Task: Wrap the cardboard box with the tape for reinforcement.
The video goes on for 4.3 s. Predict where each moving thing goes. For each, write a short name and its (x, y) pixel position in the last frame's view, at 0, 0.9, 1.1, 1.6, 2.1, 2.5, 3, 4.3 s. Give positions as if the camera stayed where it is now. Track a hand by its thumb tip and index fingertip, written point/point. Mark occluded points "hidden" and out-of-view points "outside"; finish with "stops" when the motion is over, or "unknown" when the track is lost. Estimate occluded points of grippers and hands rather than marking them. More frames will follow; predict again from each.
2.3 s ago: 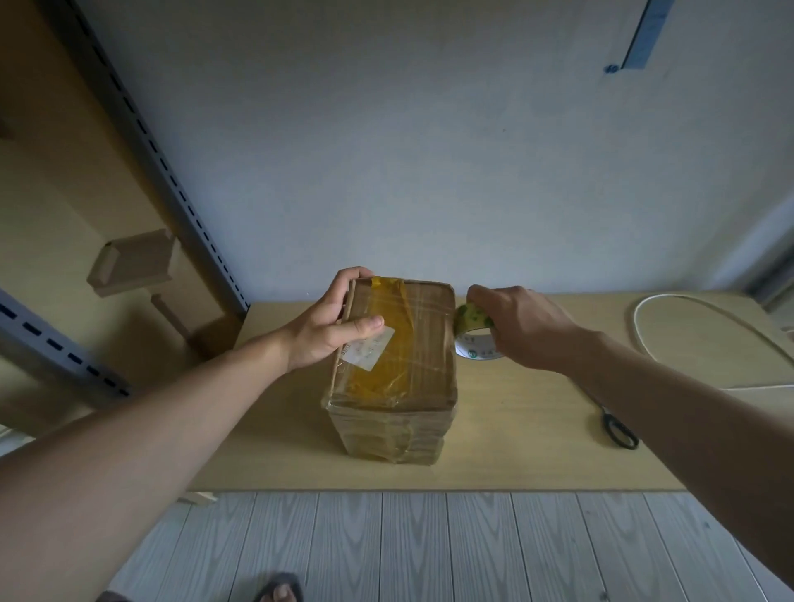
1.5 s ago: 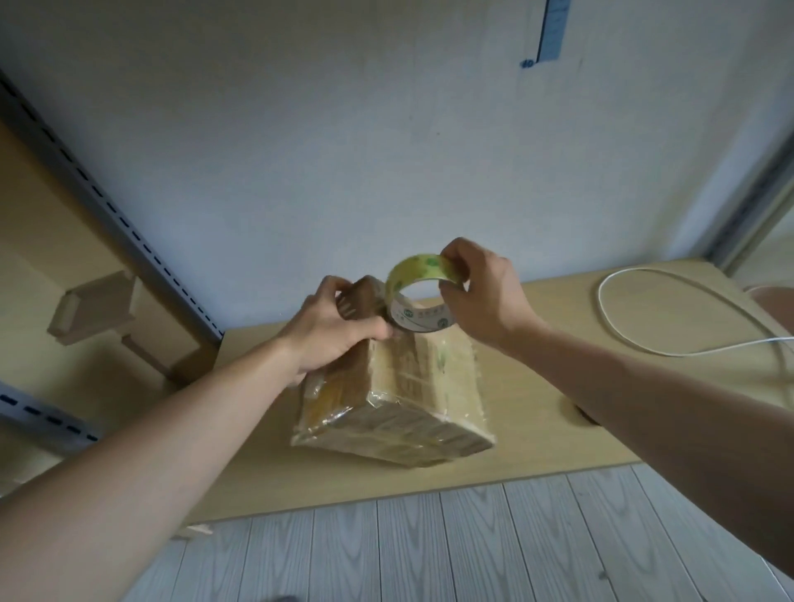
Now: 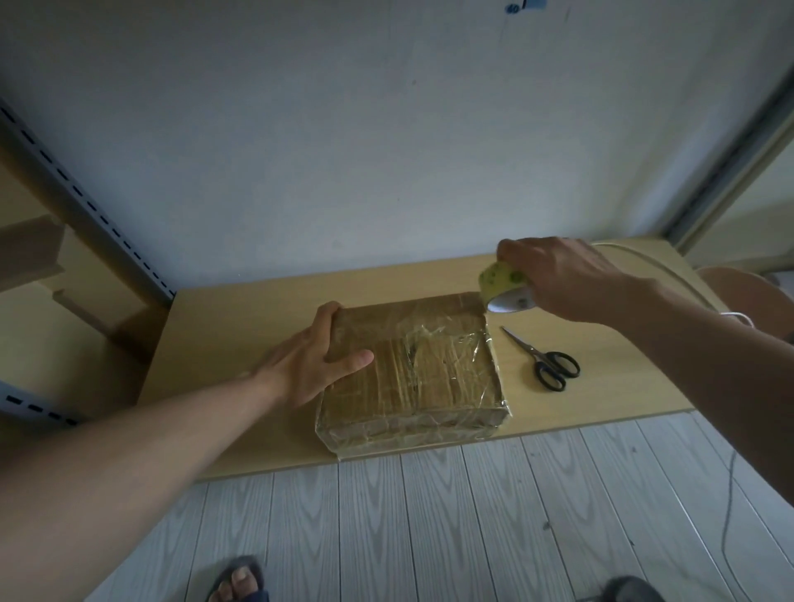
taped brown cardboard box: (411, 376) (418, 378) (418, 378) (424, 370) (352, 347) (312, 349) (314, 349) (411, 375)
yellow-green roll of clear tape: (506, 287) (506, 337) (506, 338) (511, 313) (363, 235) (339, 231) (423, 272) (366, 301)
left hand: (375, 351)/(348, 308) (412, 351)/(387, 274) (508, 347)/(454, 273) (493, 318)/(462, 282) (343, 283)/(338, 244) (316, 295)/(303, 259) (317, 289)/(297, 262) (392, 346)/(371, 299)
right hand: (509, 284)/(512, 265) (516, 336)/(510, 315) (514, 340)/(509, 316) (538, 313)/(526, 291) (390, 234)/(372, 213) (378, 211)/(342, 195) (434, 246)/(417, 243) (394, 294)/(381, 277)

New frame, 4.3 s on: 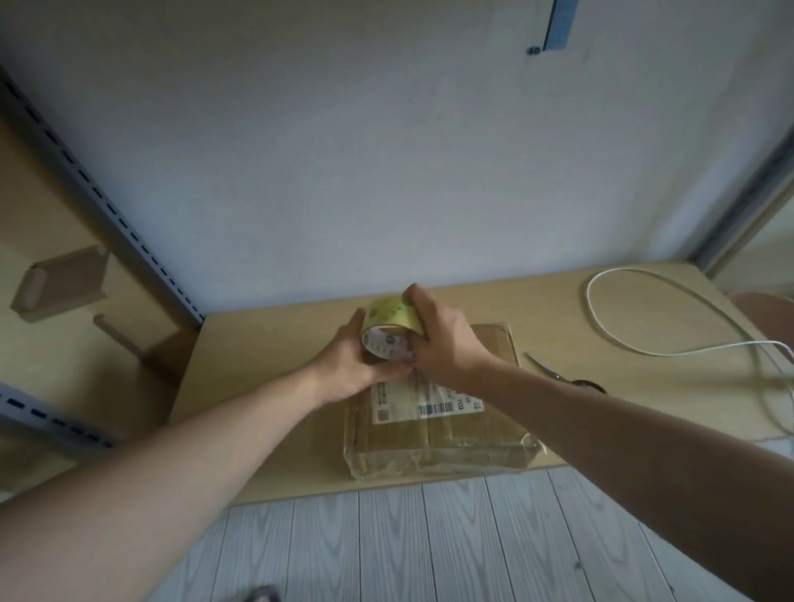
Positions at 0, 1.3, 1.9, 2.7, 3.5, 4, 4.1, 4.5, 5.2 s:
taped brown cardboard box: (437, 403) (441, 404) (443, 401) (447, 405) (373, 379) (337, 371) (337, 370) (338, 369) (414, 372)
yellow-green roll of clear tape: (392, 329) (568, 352) (541, 373) (545, 358) (381, 272) (418, 274) (443, 290) (425, 320) (445, 277)
left hand: (418, 375)/(395, 327) (424, 391)/(388, 324) (420, 362)/(384, 317) (524, 364)/(505, 319) (407, 320)/(376, 273) (363, 315)/(326, 284) (358, 313)/(320, 283) (357, 313)/(325, 278) (408, 311)/(388, 296)
right hand: (419, 323)/(407, 305) (581, 341)/(575, 329) (553, 371)/(547, 356) (572, 355)/(559, 336) (412, 269)/(395, 246) (429, 257)/(425, 242) (459, 267)/(448, 256) (447, 306)/(446, 305) (467, 281)/(459, 258)

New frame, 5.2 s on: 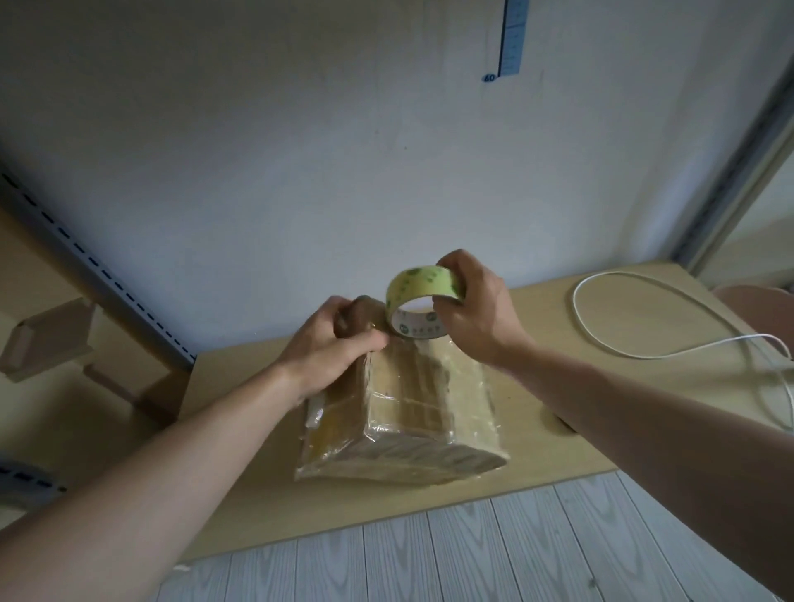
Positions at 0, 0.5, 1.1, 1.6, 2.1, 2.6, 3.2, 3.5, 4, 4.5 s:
taped brown cardboard box: (397, 403) (442, 433) (448, 426) (449, 427) (451, 427) (449, 432) (373, 406) (334, 414) stops
yellow-green roll of clear tape: (423, 303) (386, 353) (528, 328) (566, 351) (542, 375) (555, 367) (398, 290) (348, 295) (422, 309) (432, 352)
left hand: (385, 343)/(369, 326) (426, 391)/(402, 356) (427, 390)/(382, 371) (426, 392)/(381, 357) (452, 377)/(405, 333) (524, 375)/(484, 332) (366, 325)/(346, 292) (339, 333)/(317, 325) (344, 328)/(312, 326) (338, 316)/(310, 321)
right hand: (444, 305)/(434, 284) (415, 350)/(394, 329) (540, 305)/(524, 297) (580, 339)/(564, 326) (553, 374)/(541, 346) (580, 355)/(561, 334) (422, 286)/(409, 268) (378, 276)/(352, 262) (440, 289)/(430, 283) (455, 334)/(448, 334)

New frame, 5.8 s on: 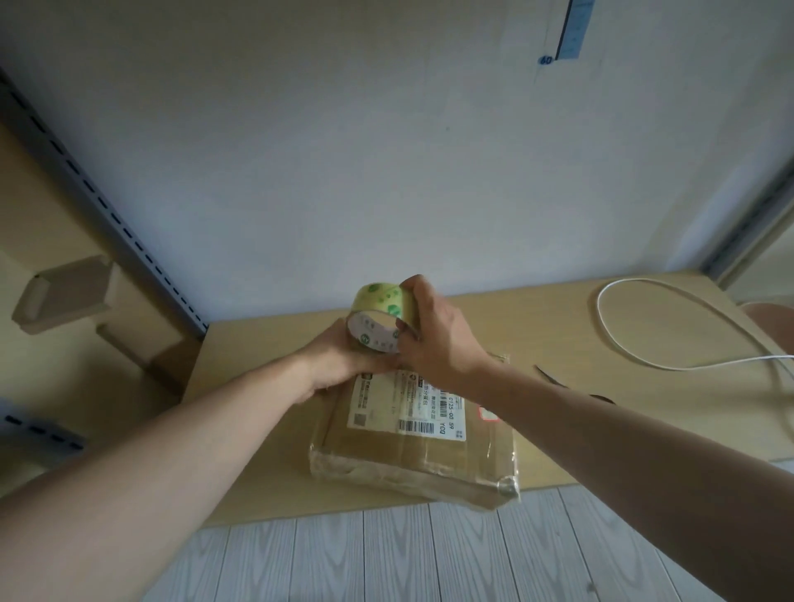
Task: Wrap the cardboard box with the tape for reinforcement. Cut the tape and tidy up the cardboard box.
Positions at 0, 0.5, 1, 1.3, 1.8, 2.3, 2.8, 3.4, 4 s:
taped brown cardboard box: (417, 422) (419, 425) (415, 424) (414, 424) (428, 433) (414, 420) stops
yellow-green roll of clear tape: (381, 319) (433, 335) (553, 360) (550, 384) (544, 402) (567, 376) (575, 362) (571, 364) (565, 360)
black-handled scissors: (571, 390) (571, 390) (571, 390) (571, 390) (571, 390) (571, 390) (571, 390) (588, 408) (568, 447)
left hand: (403, 368)/(399, 346) (389, 375)/(369, 363) (396, 371)/(369, 350) (399, 372)/(373, 353) (519, 405)/(484, 363) (516, 390)/(494, 368) (583, 354)/(563, 357) (574, 336)/(573, 346) (558, 329)/(564, 329)
right hand: (406, 329)/(398, 303) (455, 328)/(439, 302) (557, 348)/(552, 328) (556, 367)/(544, 348) (554, 398)/(546, 378) (591, 364)/(575, 347) (587, 361)/(591, 339) (610, 419)/(608, 416) (570, 456)/(574, 483)

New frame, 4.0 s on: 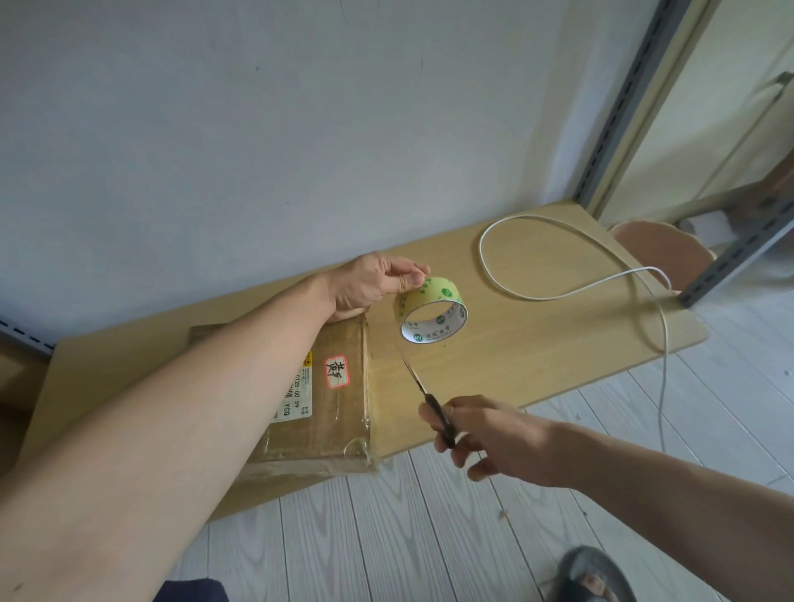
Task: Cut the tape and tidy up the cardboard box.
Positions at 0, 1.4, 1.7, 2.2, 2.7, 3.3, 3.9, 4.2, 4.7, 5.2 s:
taped brown cardboard box: (285, 403) (285, 403) (285, 403) (284, 398) (279, 401) (279, 402) (284, 398) (281, 401) (262, 411) (265, 400)
yellow-green roll of clear tape: (431, 310) (407, 286) (382, 301) (362, 299) stops
black-handled scissors: (429, 400) (459, 350) (466, 351) stops
left hand: (420, 280)/(431, 279) (396, 272)/(400, 273) (383, 302)/(382, 300) (338, 291)/(329, 320) (322, 293)/(303, 336) (320, 298)/(307, 336) (317, 294)/(306, 330) (298, 289)/(306, 294) (222, 362)/(201, 350) (187, 330)/(186, 379)
right hand: (420, 410)/(434, 434) (471, 353)/(478, 356) (398, 301)/(391, 331) (376, 298)/(382, 317) (368, 315)/(373, 329) (385, 307)/(368, 321) (350, 297)/(357, 313) (368, 307)/(363, 327) (260, 323)/(287, 325) (255, 286)/(279, 288)

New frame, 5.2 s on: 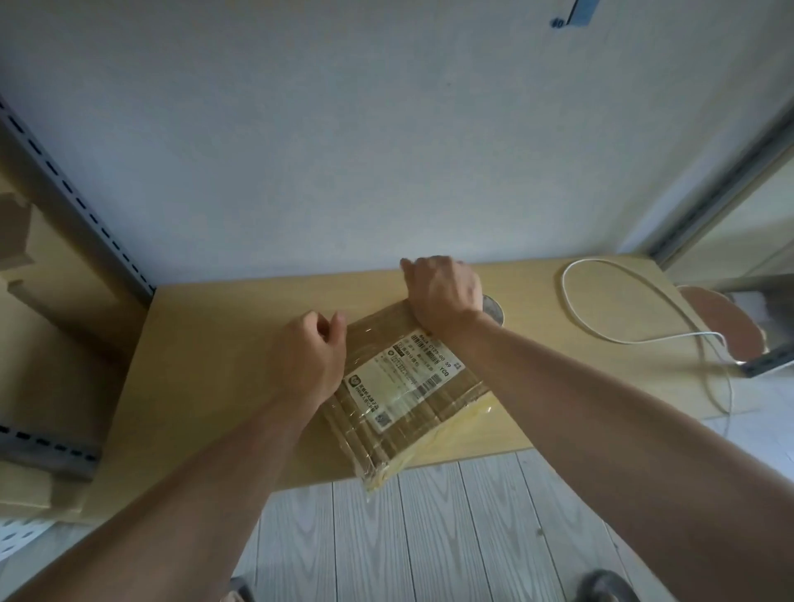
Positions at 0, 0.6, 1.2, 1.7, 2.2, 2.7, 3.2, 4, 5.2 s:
taped brown cardboard box: (397, 385) (402, 379) (419, 377) (408, 385) (429, 397) (416, 377) (420, 386) (422, 430) (400, 446)
left hand: (340, 306)/(331, 350) (339, 317)/(323, 368) (373, 364)/(385, 370) (329, 319)/(376, 345) (409, 315)/(382, 320) (342, 296)/(350, 279) (429, 388)/(380, 384) (359, 400)/(395, 448) (385, 395)/(374, 388)
right hand: (403, 278)/(416, 284) (465, 304)/(475, 318) (499, 355)/(448, 358) (504, 344)/(457, 361) (430, 327)/(459, 312) (508, 285)/(474, 291) (427, 426)/(491, 301) (454, 425)/(441, 425) (419, 394)/(423, 376)

